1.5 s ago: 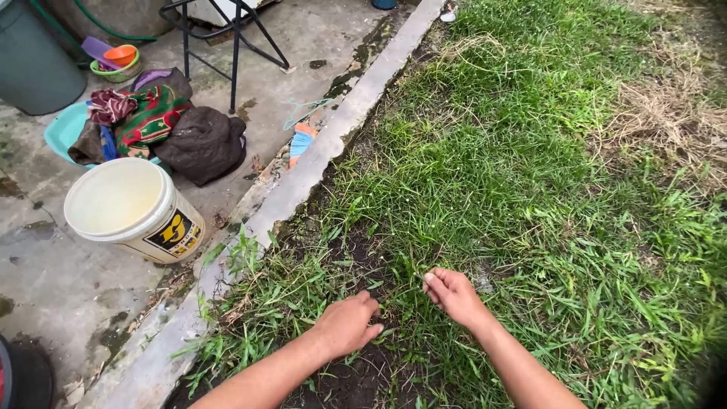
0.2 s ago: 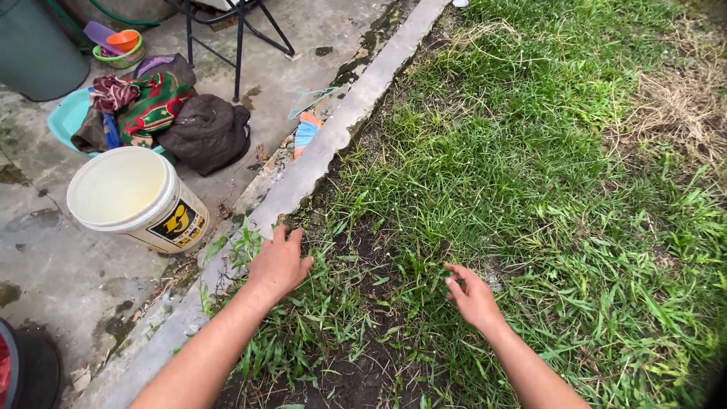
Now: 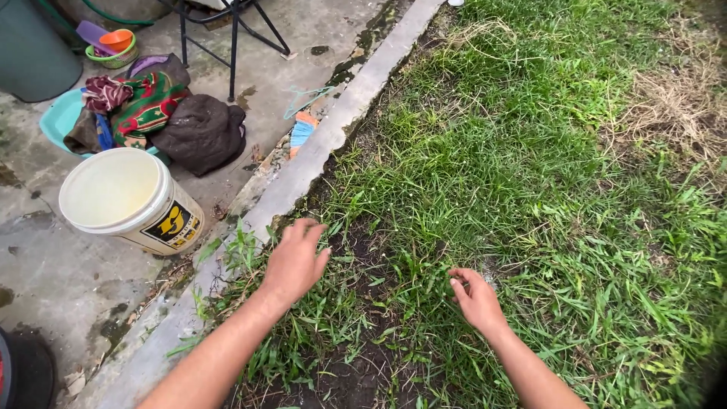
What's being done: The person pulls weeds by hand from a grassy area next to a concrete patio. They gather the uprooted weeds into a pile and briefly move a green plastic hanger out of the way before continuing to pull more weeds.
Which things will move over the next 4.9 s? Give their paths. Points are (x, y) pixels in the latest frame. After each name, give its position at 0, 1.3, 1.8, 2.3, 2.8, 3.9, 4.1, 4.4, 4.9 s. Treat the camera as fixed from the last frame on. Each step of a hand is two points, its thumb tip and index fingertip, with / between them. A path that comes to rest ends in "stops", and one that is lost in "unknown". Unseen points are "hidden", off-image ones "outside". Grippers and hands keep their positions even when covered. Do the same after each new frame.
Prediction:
left hand: (326, 253)/(324, 231) (421, 286)/(400, 266) (377, 300)/(377, 302) (379, 301)/(376, 305) (392, 316)/(377, 319) (385, 285)/(388, 294) (389, 284)/(393, 294) (378, 195)/(380, 205) (316, 274)/(310, 277)
right hand: (455, 284)/(450, 278) (455, 280)/(450, 282) (465, 285)/(458, 286) (500, 286)/(496, 286) (484, 325)/(485, 324) (489, 325)/(487, 326) (484, 319)/(481, 319) (428, 311)/(424, 308) (452, 312)/(448, 310)

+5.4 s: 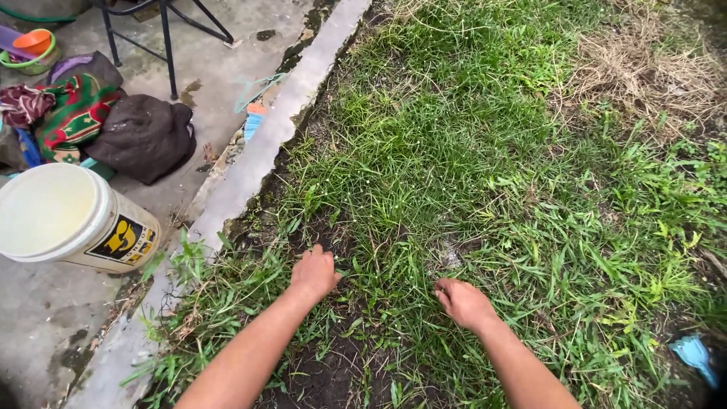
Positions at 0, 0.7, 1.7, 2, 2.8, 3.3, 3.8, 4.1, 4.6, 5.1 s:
small green weed sprig: hidden hidden (354, 277) (359, 277) (333, 251) (311, 259) (218, 288) hidden hidden hidden
left hand: (338, 276)/(327, 262) (369, 265)/(371, 269) (343, 287)/(349, 291) (356, 277)/(355, 287) (337, 246)/(331, 260) (305, 256)/(292, 271) (201, 296)/(211, 296) (259, 256)/(256, 252) (395, 293)/(399, 245) (391, 289)/(384, 255)
right hand: (438, 300)/(439, 302) (443, 305)/(441, 307) (439, 308)/(438, 308) (440, 308)/(439, 311) (425, 299)/(424, 299) (428, 295)/(426, 293) (427, 294)/(429, 305) (428, 293)/(427, 297) (433, 299)/(435, 307) (435, 301)/(437, 304)

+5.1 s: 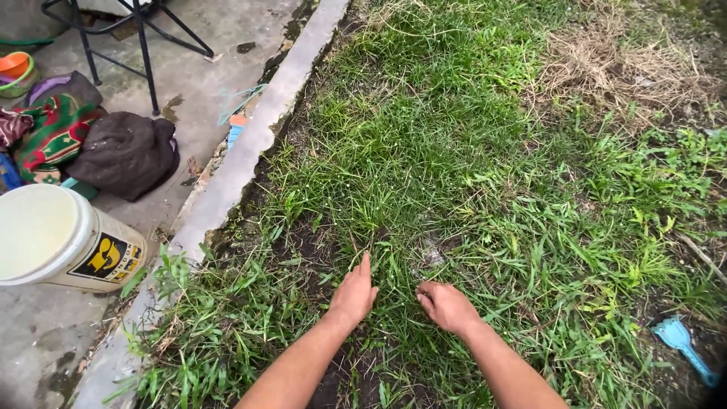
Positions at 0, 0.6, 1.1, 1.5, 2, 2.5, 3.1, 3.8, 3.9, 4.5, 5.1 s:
leafy grass weed: hidden hidden hidden hidden hidden (364, 306) (370, 312) (339, 277) (344, 278) (332, 278) (344, 264)
left hand: (374, 290)/(367, 257) (351, 296)/(347, 296) (365, 269)/(374, 283) (374, 291)/(369, 298) (364, 317)/(348, 324) (364, 318)/(353, 323) (366, 316)/(361, 323) (340, 255)/(324, 271) (347, 261)/(325, 271) (326, 258)/(304, 273) (336, 249)/(313, 271)
right hand: (420, 299)/(422, 302) (424, 303)/(425, 305) (418, 303)/(417, 298) (418, 301)/(415, 296) (417, 300)/(417, 303) (419, 300)/(417, 300) (423, 305)/(424, 305) (396, 293)/(394, 289) (389, 281)/(385, 269) (362, 273)/(356, 254) (366, 260)/(367, 275)

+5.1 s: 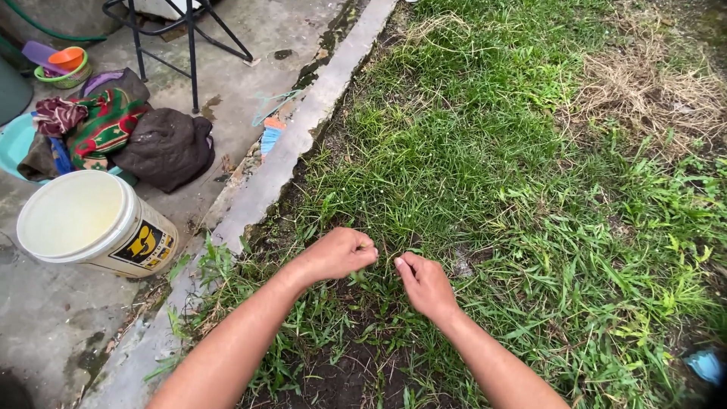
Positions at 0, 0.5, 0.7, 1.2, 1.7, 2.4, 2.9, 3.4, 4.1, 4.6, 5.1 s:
leafy grass weed: (382, 268) (398, 343) (403, 306) (389, 265) (280, 276) hidden hidden hidden hidden hidden hidden
long-stemmed grass weed: hidden hidden hidden hidden hidden hidden hidden (392, 263) (384, 263) (383, 269) (372, 274)
left hand: (377, 252)/(355, 272) (405, 309)/(390, 326) (395, 276)/(390, 296) (375, 259)/(375, 277) (271, 273)/(261, 287) (361, 273)/(358, 255) (398, 289)/(403, 254) (391, 275)/(389, 271) (379, 274)/(374, 282) (372, 282)/(374, 290) (345, 267)/(347, 279)
right hand: (402, 266)/(401, 281) (427, 247)/(422, 249) (457, 248)/(449, 263) (400, 242)/(389, 251) (418, 257)/(410, 257) (448, 277)/(445, 277) (450, 298)/(445, 291) (456, 300)/(452, 295) (456, 301)/(453, 297) (453, 301)/(449, 297) (440, 296)/(437, 291)

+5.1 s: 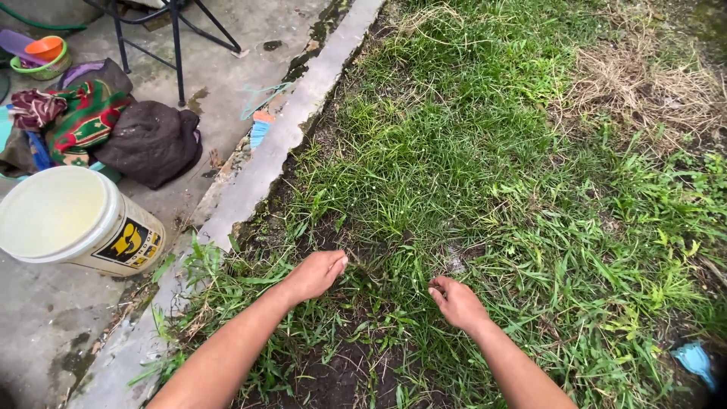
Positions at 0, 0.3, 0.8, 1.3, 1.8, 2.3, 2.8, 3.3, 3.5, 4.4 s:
long-stemmed grass weed: (366, 273) (370, 216) (353, 225) (251, 286) hidden hidden hidden hidden hidden hidden
thin brown twig: hidden hidden hidden hidden (366, 279) (336, 198) (191, 311) (214, 285) stops
left hand: (338, 265)/(340, 278) (334, 218)/(334, 232) (320, 218)/(321, 240) (214, 294)/(208, 312) (236, 260)/(213, 250) (335, 256)/(334, 239) (221, 289)/(219, 300) (287, 285)/(282, 271) (352, 286)/(355, 258) (345, 285)/(354, 280)
right hand: (434, 293)/(431, 289) (430, 294)/(428, 290) (429, 292)/(427, 288) (393, 307)/(387, 301) (377, 316)/(375, 309) (344, 251)/(334, 244) (418, 262)/(414, 252) (433, 288)/(434, 271) (433, 291)/(433, 276) (445, 306)/(443, 293)

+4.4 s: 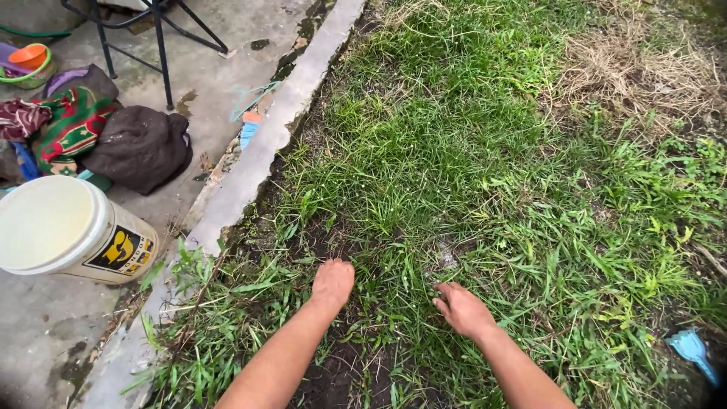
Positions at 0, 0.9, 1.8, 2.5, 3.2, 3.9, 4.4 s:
grass tuft with soil-covered roots: (346, 259) (348, 262) (353, 249) (345, 220) (332, 207) (326, 218) (332, 259)
left hand: (335, 284)/(344, 280) (319, 250)/(322, 264) (338, 265)/(336, 285) (324, 205)/(329, 205) (317, 191)/(323, 192) (312, 209)/(315, 210) (304, 286)/(308, 295)

